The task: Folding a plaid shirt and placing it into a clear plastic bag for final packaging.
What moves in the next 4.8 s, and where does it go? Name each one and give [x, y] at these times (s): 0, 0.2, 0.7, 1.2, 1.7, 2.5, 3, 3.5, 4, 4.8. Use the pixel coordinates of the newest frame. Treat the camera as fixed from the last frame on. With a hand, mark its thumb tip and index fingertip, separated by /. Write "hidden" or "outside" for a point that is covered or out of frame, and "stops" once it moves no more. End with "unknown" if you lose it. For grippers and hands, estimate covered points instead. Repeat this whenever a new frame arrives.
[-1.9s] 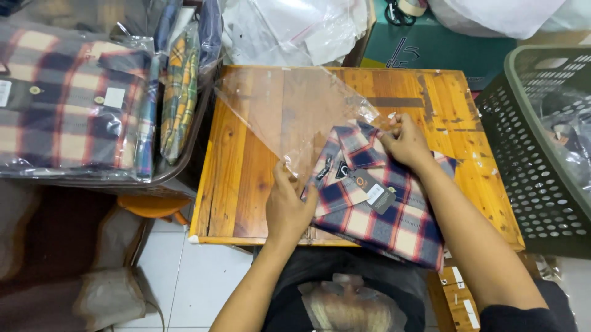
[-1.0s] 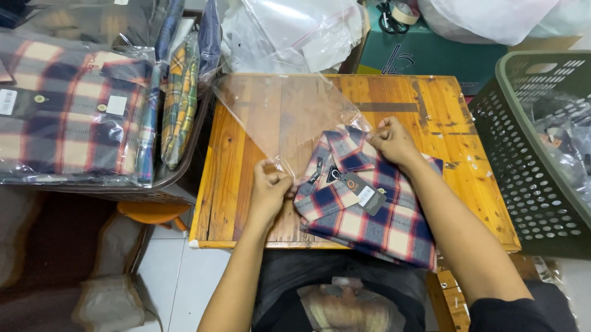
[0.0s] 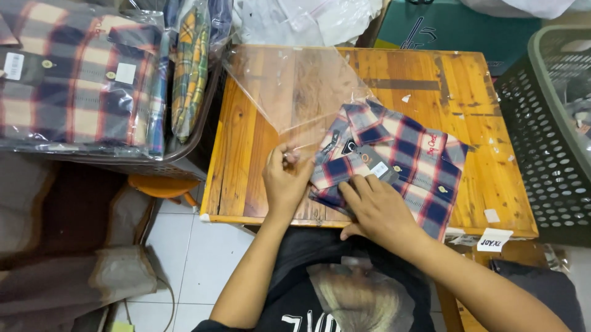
folded navy, cream and red plaid shirt: [390, 172] [388, 169] [392, 172] [394, 160] [392, 160] [388, 149] [380, 151] [338, 191] [333, 201] [391, 244]
clear plastic bag: [295, 97] [293, 96] [293, 95] [293, 89] [293, 95] [291, 99] [293, 108] [291, 119] [291, 119] [324, 184]
left hand: [313, 163]/[293, 147] [310, 157]/[291, 146] [301, 149]/[296, 145] [316, 155]/[309, 144] [315, 155]/[313, 147] [325, 163]/[326, 156] [328, 181]/[329, 179] [283, 254]/[279, 239] [350, 253]/[352, 243] [259, 251]/[317, 219]
right hand: [343, 239]/[342, 184] [347, 219]/[342, 181] [349, 204]/[336, 181] [355, 183]/[342, 162] [357, 175]/[343, 157] [335, 158]/[338, 155] [347, 187]/[347, 174] [423, 175]/[434, 192] [350, 321]/[350, 231] [471, 314]/[516, 291]

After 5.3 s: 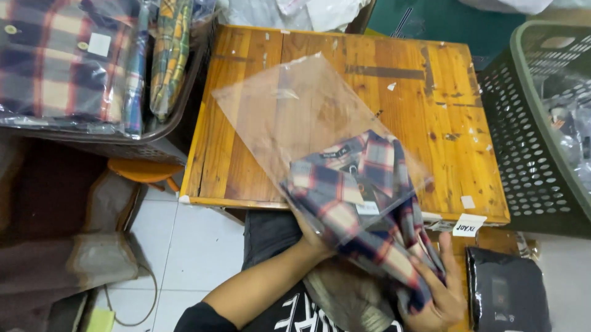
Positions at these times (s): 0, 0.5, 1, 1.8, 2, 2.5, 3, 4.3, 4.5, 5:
folded navy, cream and red plaid shirt: [365, 210] [342, 178] [340, 171] [342, 141] [347, 140] [354, 142] [354, 145] [352, 148] stops
clear plastic bag: [319, 148] [338, 154] [337, 156] [344, 149] [349, 147] [356, 153] [355, 152] [354, 157] stops
left hand: [283, 193]/[311, 194] [298, 189]/[340, 167] [303, 198]/[355, 181] [292, 192]/[342, 205] [295, 186]/[359, 197] [328, 225]/[338, 224] [339, 238]/[345, 248] [337, 193]/[314, 141] [339, 194]/[319, 144] [353, 260]/[370, 203]
right hand: [409, 271]/[414, 258] [350, 222]/[362, 208] [359, 229]/[356, 217] [351, 199]/[372, 168] [354, 196]/[373, 168] [373, 204]/[385, 176] [342, 214]/[348, 212] [356, 206]/[390, 163] [358, 208]/[404, 160] [353, 225]/[356, 191]

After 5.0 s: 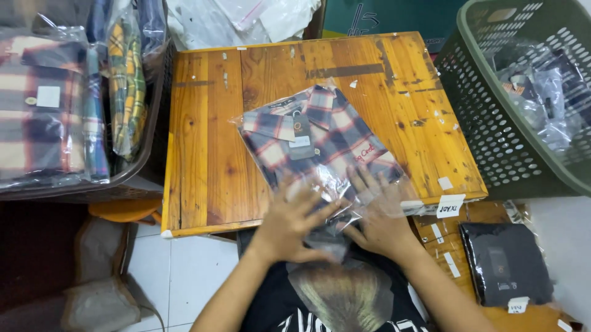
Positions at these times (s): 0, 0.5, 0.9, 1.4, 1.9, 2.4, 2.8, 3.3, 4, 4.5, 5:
folded navy, cream and red plaid shirt: [321, 155] [314, 161] [311, 175] [313, 173] [311, 174] [312, 172] [314, 169] [306, 175] [306, 175] [291, 175] [281, 182]
clear plastic bag: [325, 161] [318, 166] [314, 179] [318, 175] [315, 177] [318, 181] [316, 175] [311, 181] [312, 183] [298, 186] [284, 196]
left hand: [338, 264]/[344, 205] [360, 284]/[354, 226] [247, 191]/[236, 165] [277, 164]/[267, 132] [310, 144]/[304, 114] [310, 143]/[302, 107] [276, 169]/[276, 137] [262, 225]/[259, 243] [296, 245]/[303, 254] [277, 274]/[284, 275] [239, 285]/[242, 280]
right hand: [335, 228]/[332, 194] [327, 229]/[322, 177] [316, 253]/[294, 243] [334, 223]/[315, 191] [336, 206]/[337, 157] [340, 237]/[329, 207] [336, 254]/[315, 251] [429, 204]/[429, 204] [406, 184]/[403, 182] [429, 215]/[412, 227] [368, 233]/[371, 239]

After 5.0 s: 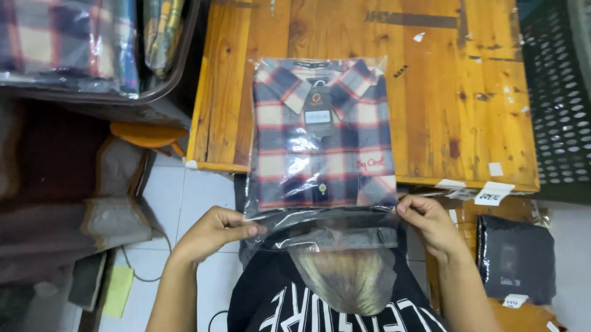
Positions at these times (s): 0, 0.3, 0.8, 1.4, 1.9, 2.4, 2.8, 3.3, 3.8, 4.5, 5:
folded navy, cream and red plaid shirt: [322, 135] [322, 137] [332, 151] [340, 121] [343, 129] [345, 133] [354, 148] [383, 186] [355, 169] stops
clear plastic bag: [322, 150] [322, 152] [332, 154] [340, 123] [343, 131] [345, 135] [354, 151] [389, 176] [357, 149] [352, 158] [354, 166]
left hand: [262, 232]/[265, 227] [270, 229]/[270, 219] [250, 217]/[250, 217] [227, 152]/[232, 160] [213, 156]/[218, 151] [305, 231]/[289, 214] [248, 204]/[246, 206] [277, 166]/[247, 85] [287, 89]/[281, 79] [284, 84]/[284, 71] [288, 94]/[292, 90]
right hand: [398, 206]/[400, 213] [388, 220]/[389, 215] [419, 212]/[418, 206] [429, 155]/[444, 147] [432, 133]/[447, 136] [433, 136]/[445, 136] [451, 160]/[462, 169] outside/[552, 133] [432, 86]/[433, 86] [428, 90]/[437, 64] [421, 104]/[427, 94]

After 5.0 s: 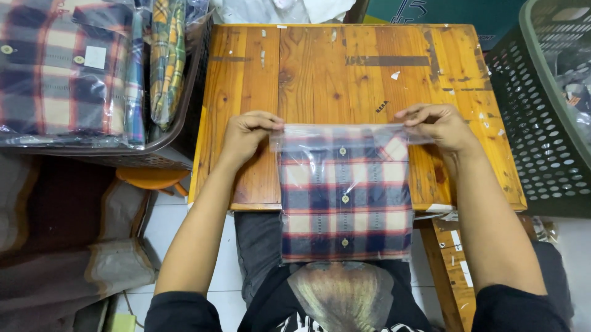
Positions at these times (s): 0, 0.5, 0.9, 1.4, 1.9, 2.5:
left hand: [279, 131]/[282, 127] [276, 135]/[284, 135] [305, 137]/[316, 117] [341, 184]/[343, 141] [327, 168]/[325, 130] [296, 143]/[291, 108]
right hand: [401, 132]/[404, 123] [406, 133]/[400, 136] [394, 135]/[399, 141] [360, 146]/[346, 121] [358, 148]/[343, 128] [401, 121]/[382, 103]

